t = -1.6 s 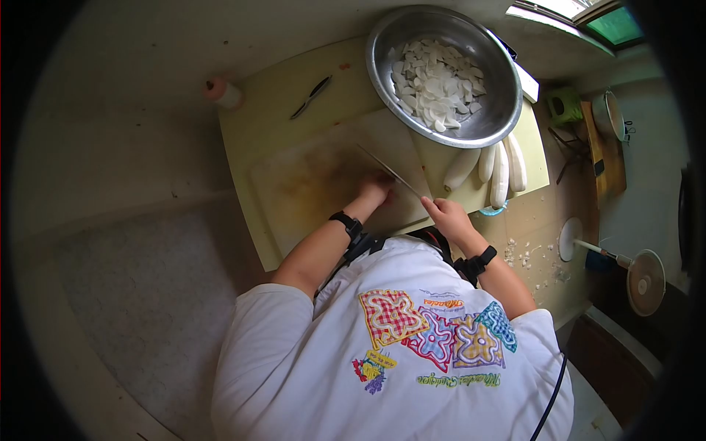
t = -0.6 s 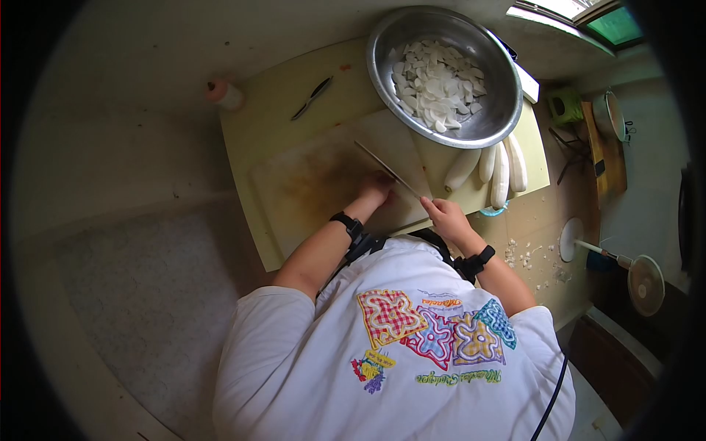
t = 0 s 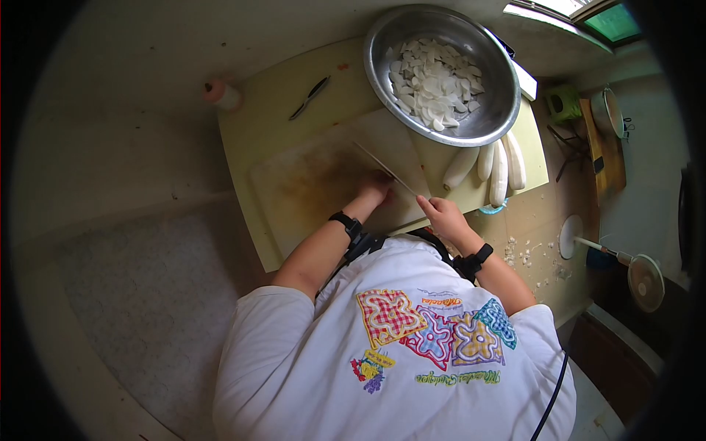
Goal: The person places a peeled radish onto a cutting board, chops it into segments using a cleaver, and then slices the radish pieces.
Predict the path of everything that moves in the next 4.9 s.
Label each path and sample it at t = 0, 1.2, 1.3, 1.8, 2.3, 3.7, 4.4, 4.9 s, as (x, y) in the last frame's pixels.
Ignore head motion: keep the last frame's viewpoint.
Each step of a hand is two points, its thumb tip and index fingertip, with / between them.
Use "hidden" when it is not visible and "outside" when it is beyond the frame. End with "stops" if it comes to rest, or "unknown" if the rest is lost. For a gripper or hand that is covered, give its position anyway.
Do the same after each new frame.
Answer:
steel cleaver: (389, 172) (390, 173) (387, 167) (428, 172) (487, 208) (464, 201) (352, 182) (347, 180)
tapered peeled white radish: (460, 166) (460, 166) (460, 166) (460, 166) (460, 166) (385, 183) (316, 200) (314, 200)
thin radish scrap: hidden hidden hidden (392, 177) (411, 186) hidden hidden hidden
left hand: (392, 176)/(391, 184) (393, 177)/(393, 181) (392, 177)/(393, 180) (392, 179)/(395, 167) (403, 187)/(404, 182) (374, 208)/(373, 177) (304, 221)/(298, 200) (302, 221)/(299, 199)
right hand: (419, 198)/(430, 217) (412, 192)/(424, 210) (413, 190)/(424, 209) (451, 216)/(464, 226) (491, 254)/(497, 269) (480, 257)/(486, 261) (375, 227)/(392, 233) (362, 219)/(377, 227)

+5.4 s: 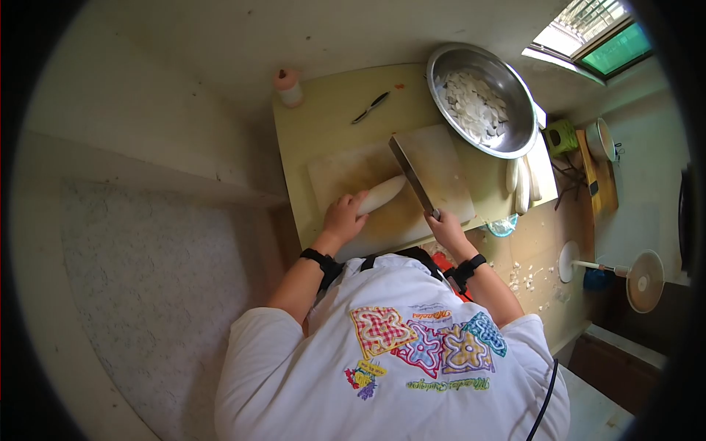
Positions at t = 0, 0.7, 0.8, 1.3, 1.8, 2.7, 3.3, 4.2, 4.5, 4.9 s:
steel cleaver: (413, 176) (428, 176) (427, 176) (424, 177) (416, 191) (459, 206) (522, 229) (555, 234) (564, 238) (564, 246)
tapered peeled white radish: (376, 197) (391, 199) (390, 200) (390, 207) (389, 209) (395, 206) hidden hidden (391, 208) (391, 208)
stubby radish end: hidden hidden hidden hidden (444, 187) (444, 187) (464, 179) (467, 185) stops
left hand: (366, 216)/(365, 190) (375, 201)/(382, 180) (375, 209)/(379, 191) (383, 224)/(376, 207) (383, 225)/(377, 210) (400, 215)/(393, 191) (456, 186)/(462, 169) (458, 191)/(457, 183) (464, 189)/(462, 180) (460, 179)/(459, 167)
right hand: (425, 213)/(434, 223) (431, 210)/(435, 225) (433, 210)/(436, 225) (442, 214)/(440, 232) (432, 223)/(436, 239) (462, 247)/(468, 255) (517, 265)/(519, 273) (546, 259)/(546, 270) (555, 260)/(553, 271) (554, 266)/(552, 277)

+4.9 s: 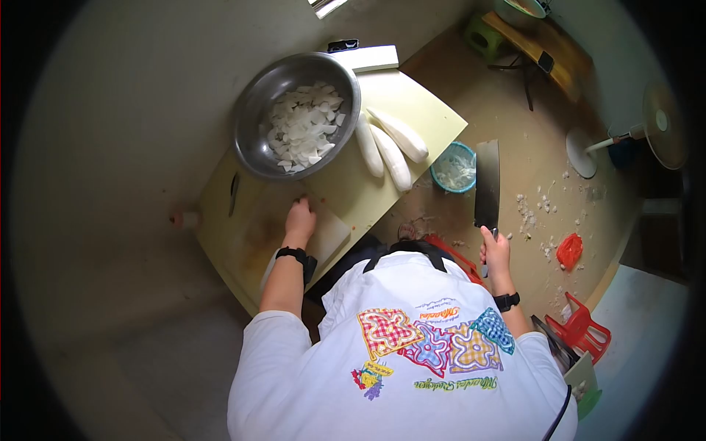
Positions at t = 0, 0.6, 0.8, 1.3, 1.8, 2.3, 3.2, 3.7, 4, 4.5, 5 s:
steel cleaver: (488, 191) (501, 197) (506, 199) (506, 207) (469, 179) (353, 219) (282, 267) (276, 270) (270, 274) (264, 275) (261, 275)
tapered peeled white radish: (269, 268) (269, 268) (269, 268) (269, 268) (269, 268) (271, 271) (257, 280) (259, 281) (261, 281) (251, 283) (264, 277)
stubby radish end: (318, 212) (324, 209) (374, 192) hidden hidden hidden hidden hidden hidden hidden hidden
left hand: (310, 210)/(307, 197) (325, 212)/(321, 202) (382, 199)/(380, 189) (414, 156)/(418, 150) (295, 223)/(291, 216) (278, 281)/(261, 271) (259, 285)/(251, 275) (264, 292)/(258, 283) (268, 294)/(264, 286) (229, 277)/(223, 273) (270, 290)/(270, 284)
right hand: (483, 226)/(488, 241) (492, 228)/(494, 244) (495, 231)/(497, 247) (496, 236)/(497, 252) (466, 219)/(474, 232) (395, 252)/(402, 248) (313, 293)/(320, 289) (303, 292)/(308, 285) (297, 292)/(301, 285) (289, 292)/(290, 283) (287, 299)/(290, 290)

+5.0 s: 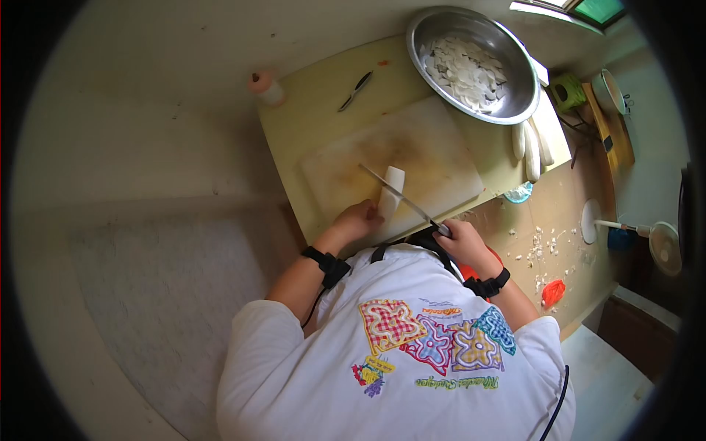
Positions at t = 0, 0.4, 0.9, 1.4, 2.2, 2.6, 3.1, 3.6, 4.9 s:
left hand: (381, 219)/(374, 212) (376, 216)/(373, 207) (357, 198)/(350, 183) (367, 193)/(369, 166) (373, 197)/(373, 194) (377, 194)/(374, 193) (379, 191)/(378, 190) stops
right hand: (438, 236)/(437, 226) (441, 238)/(441, 228) (439, 237)/(439, 229) (441, 230)/(442, 223) (437, 228)/(439, 223) (437, 226)/(438, 221) (438, 223)/(442, 220) (435, 219)/(441, 218) (431, 220)/(436, 218)

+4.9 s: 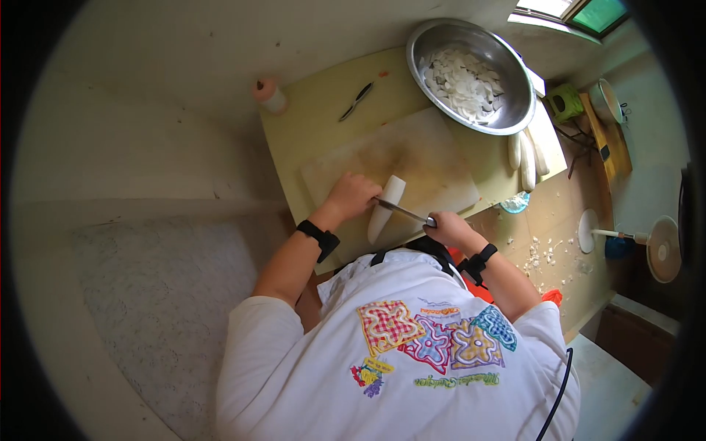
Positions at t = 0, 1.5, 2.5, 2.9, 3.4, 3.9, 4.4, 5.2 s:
steel cleaver: (394, 207) (468, 193) (443, 186) (442, 186) (442, 185) (436, 182) (430, 186) (425, 183)
thick white radish segment: (394, 189) (423, 180) stops
left hand: (374, 202)/(375, 197) (428, 192)/(417, 169) (421, 139)/(424, 134) (419, 140)/(422, 138) (420, 139)/(423, 139) (418, 142)/(420, 143) (406, 149)/(410, 152) (389, 165)/(374, 155)
right hand: (427, 228)/(432, 226) (483, 244)/(491, 248) (461, 227)/(462, 223) (461, 226)/(462, 221) (463, 225)/(464, 223) (458, 226)/(462, 226) (453, 226)/(454, 225) (446, 224)/(449, 225)

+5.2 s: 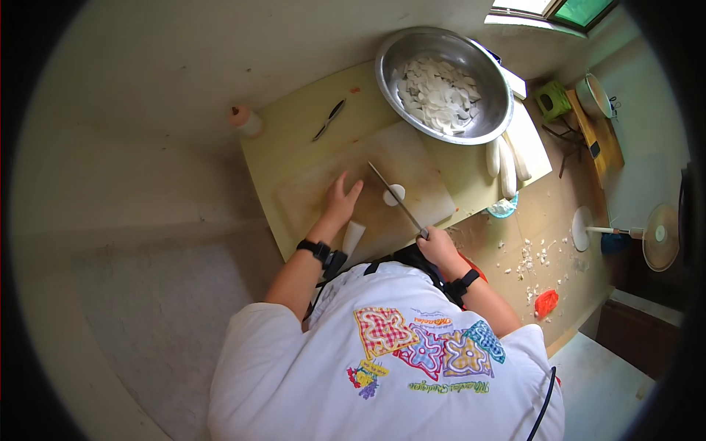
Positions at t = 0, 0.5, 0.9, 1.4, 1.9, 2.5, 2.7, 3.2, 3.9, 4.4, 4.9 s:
steel cleaver: (397, 198) (386, 183) (401, 179) (392, 191) (364, 199) (354, 198) stops
tapered peeled white radish: (352, 238) (351, 237) (354, 219) (352, 205) stops
left hand: (360, 183)/(346, 173) (355, 255)/(344, 242) (356, 228)/(341, 221) (359, 217)/(341, 209) (321, 213)/(317, 208) (330, 166)/(322, 153) (330, 166)/(324, 158) (331, 167)/(325, 156) (330, 167)/(327, 161) stops
right hand: (419, 239)/(423, 239) (410, 222)/(417, 226) (421, 229)/(428, 236) (416, 241)/(423, 244) (400, 242)/(411, 245) (389, 240)/(399, 243) (387, 240)/(398, 242) (386, 241)/(395, 245) stops

